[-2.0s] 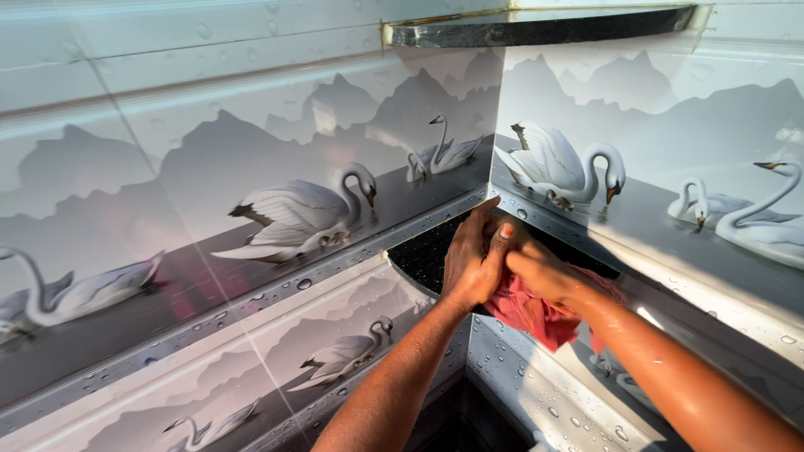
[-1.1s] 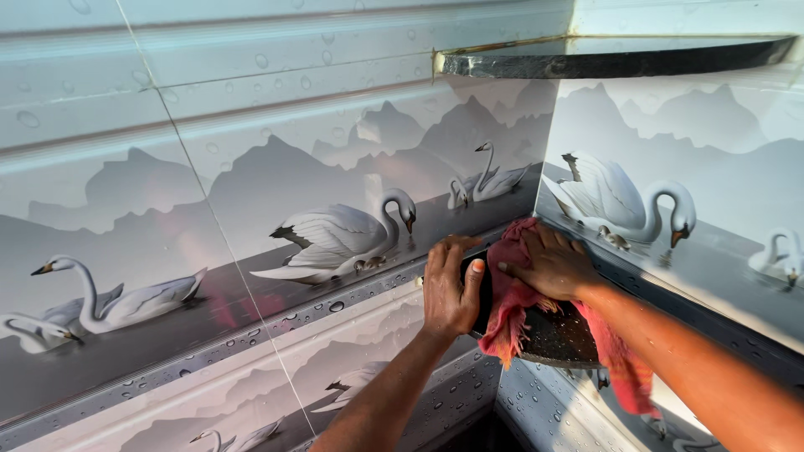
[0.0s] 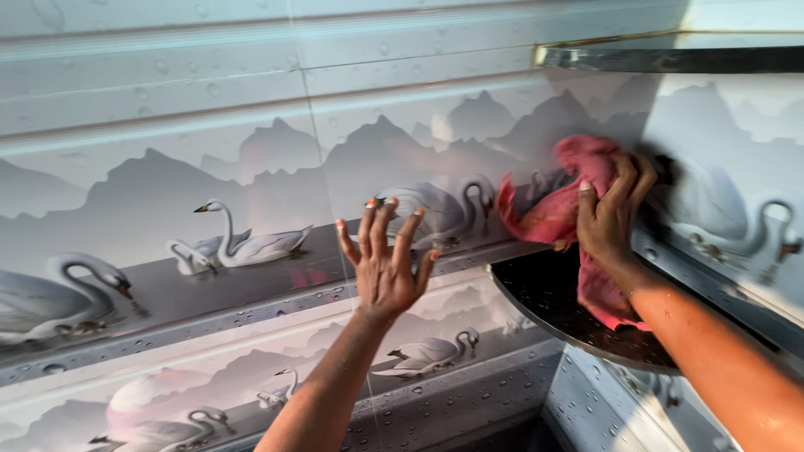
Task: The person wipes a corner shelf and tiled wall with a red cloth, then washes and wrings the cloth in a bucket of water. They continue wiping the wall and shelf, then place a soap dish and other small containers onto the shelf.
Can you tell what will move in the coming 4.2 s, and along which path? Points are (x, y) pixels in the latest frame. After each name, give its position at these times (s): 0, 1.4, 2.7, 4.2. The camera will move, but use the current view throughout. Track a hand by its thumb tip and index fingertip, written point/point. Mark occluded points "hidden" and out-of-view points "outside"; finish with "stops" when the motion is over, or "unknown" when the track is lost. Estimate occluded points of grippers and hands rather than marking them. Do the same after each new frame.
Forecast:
red cloth: (578, 213) (415, 309) (541, 317) (605, 298)
left hand: (433, 249)/(416, 212) (380, 306)/(360, 266) (493, 327)/(470, 280) (599, 282)/(570, 246)
right hand: (588, 190)/(612, 161) (395, 314)/(394, 280) (516, 316)/(537, 266) (588, 267)/(604, 248)

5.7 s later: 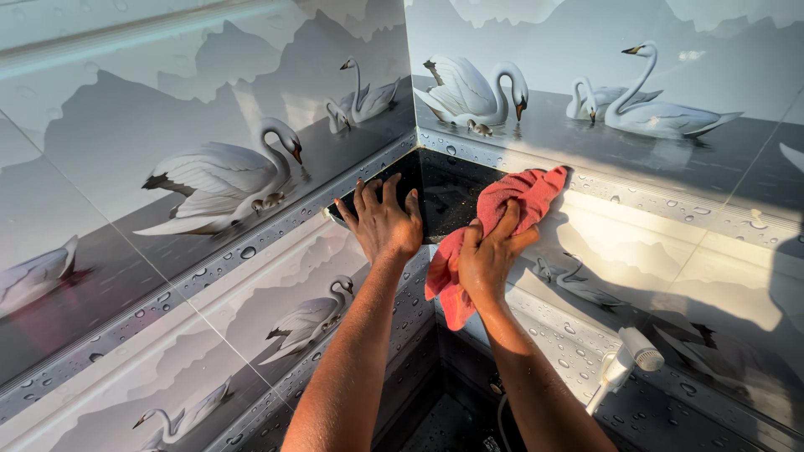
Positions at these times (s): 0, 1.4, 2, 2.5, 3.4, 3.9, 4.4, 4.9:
red cloth: (502, 220) (417, 165) (377, 204) (548, 198) (528, 323) outside hidden hidden
left hand: (411, 193)/(393, 177) (423, 195)/(387, 171) (401, 219)/(403, 195) (495, 223)/(486, 204) (479, 353)/(457, 299) outside/(390, 390) outside unknown
right hand: (477, 226)/(514, 203) (413, 181)/(407, 163) (401, 232)/(395, 214) (576, 230)/(573, 222) (548, 322)/(529, 318) (485, 433)/(435, 433) unknown

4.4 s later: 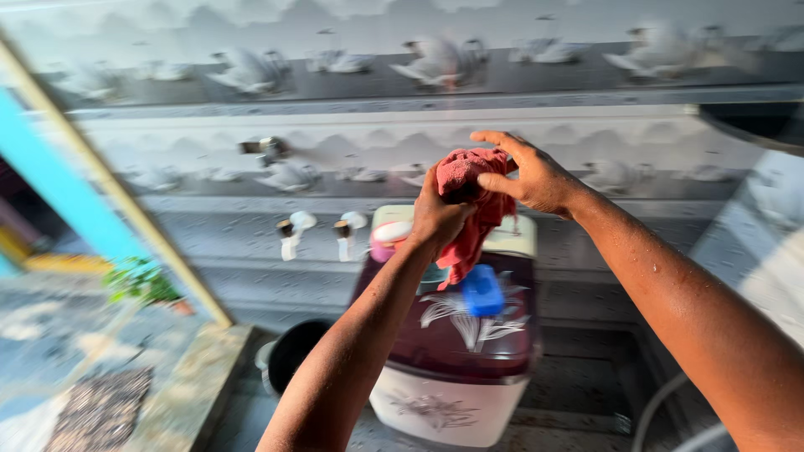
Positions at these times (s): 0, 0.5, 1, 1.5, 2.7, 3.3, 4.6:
red cloth: (471, 207) (285, 270) (253, 301) (306, 285) (313, 348) stops
left hand: (474, 206)/(449, 161) (242, 271)/(220, 231) (200, 275)/(189, 258) (210, 263)/(203, 247) (323, 215)/(307, 187) (372, 224)/(371, 208) (386, 277)/(368, 241)
right hand: (480, 183)/(471, 140) (282, 209)/(296, 200) (225, 292)/(207, 254) (251, 248)/(253, 239) (372, 192)/(356, 164) (463, 219)/(461, 201) (403, 239)/(395, 220)

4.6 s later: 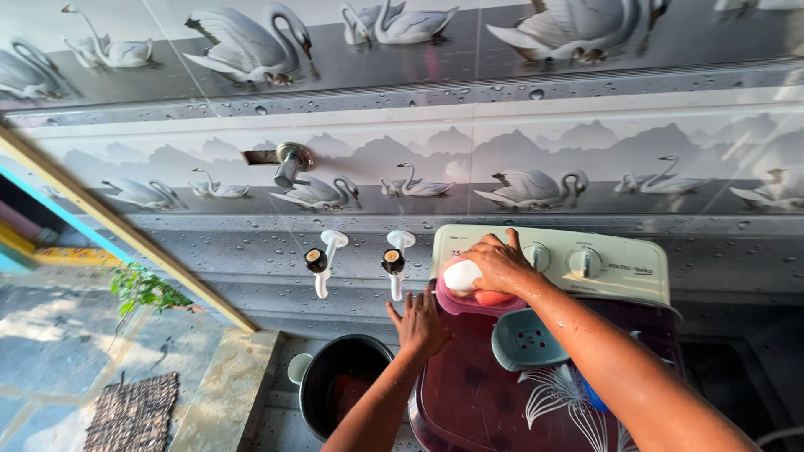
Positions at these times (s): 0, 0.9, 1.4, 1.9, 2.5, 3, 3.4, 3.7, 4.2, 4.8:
white soap bar: (461, 275) (447, 275) (448, 270) (451, 269) (457, 267) (477, 258) (495, 266) (529, 293) (531, 339) (525, 345)
left hand: (454, 338)/(424, 285) (446, 331)/(442, 295) (447, 331)/(441, 293) (447, 334)/(440, 293) (450, 337)/(442, 293) (452, 340)/(442, 296) (437, 319)/(436, 290) (502, 334)/(486, 325) (505, 342)/(497, 323) (503, 337)/(497, 324)
right hand: (477, 289)/(463, 260) (463, 291)/(460, 268) (456, 289)/(460, 266) (461, 274)/(459, 258) (471, 277)/(464, 255) (484, 257)/(483, 242) (501, 263)/(506, 239) (531, 288)/(531, 261) (543, 341)/(532, 320) (542, 359)/(534, 351)

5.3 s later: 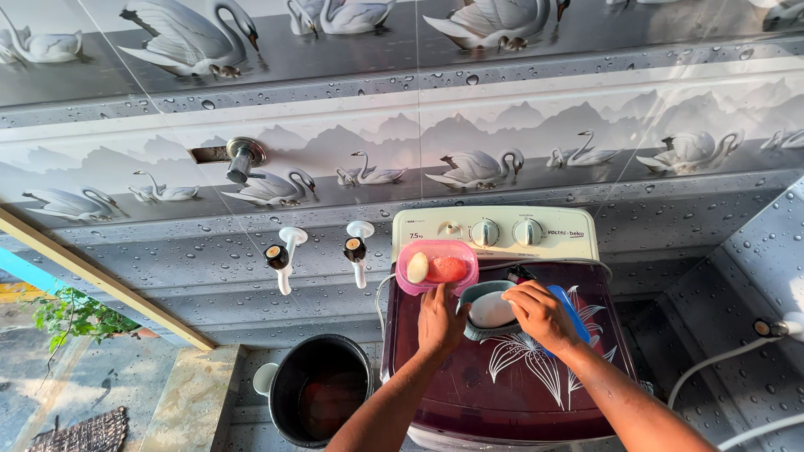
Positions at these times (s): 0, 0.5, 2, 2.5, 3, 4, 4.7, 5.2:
small cream oval soap: (417, 267) (417, 267) (407, 277) (420, 245) (567, 233) (613, 267) (613, 267) (595, 278)
blue plastic soap dish: (568, 316) (568, 316) (568, 316) (568, 316) (568, 316) (593, 327) (589, 332) (587, 335)
left hand: (469, 308)/(452, 285) (512, 344)/(505, 268) (405, 302)/(378, 259) (405, 299)/(383, 255) (529, 305)/(546, 293) (530, 340)/(576, 309) (528, 349)/(577, 314) (538, 346)/(582, 317)
right hand: (512, 301)/(509, 296) (555, 262)/(556, 256) (419, 274)/(411, 276) (423, 253)/(425, 248) (556, 236)/(561, 238) (601, 267)/(603, 269) (601, 267)/(602, 269) (588, 276)/(587, 279)

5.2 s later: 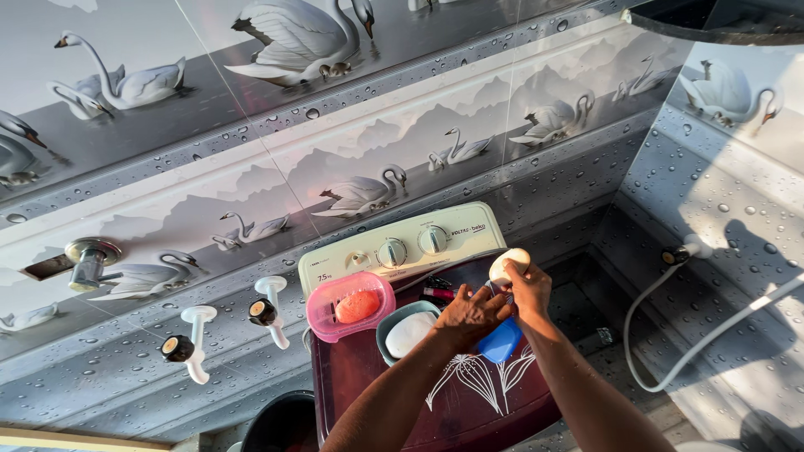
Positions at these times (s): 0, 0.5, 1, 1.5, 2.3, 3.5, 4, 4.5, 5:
red cloth: outside outside outside outside outside outside outside outside (334, 446)
small cream oval soap: (509, 265) (505, 263) (503, 278) (505, 295) (508, 321) hidden hidden hidden hidden
blue plastic soap dish: (500, 338) (495, 323) (495, 319) (495, 319) (495, 319) hidden hidden hidden hidden
left hand: (477, 350)/(508, 308) (487, 326)/(502, 316) (473, 322)/(493, 309) (475, 343)/(494, 301) (505, 338)/(508, 281) outside outside outside outside
right hand: (506, 261)/(507, 264) (501, 259)/(507, 261) (501, 277)/(499, 275) (522, 250)/(519, 246) (529, 246)/(525, 245) (187, 402)/(195, 405) outside outside outside

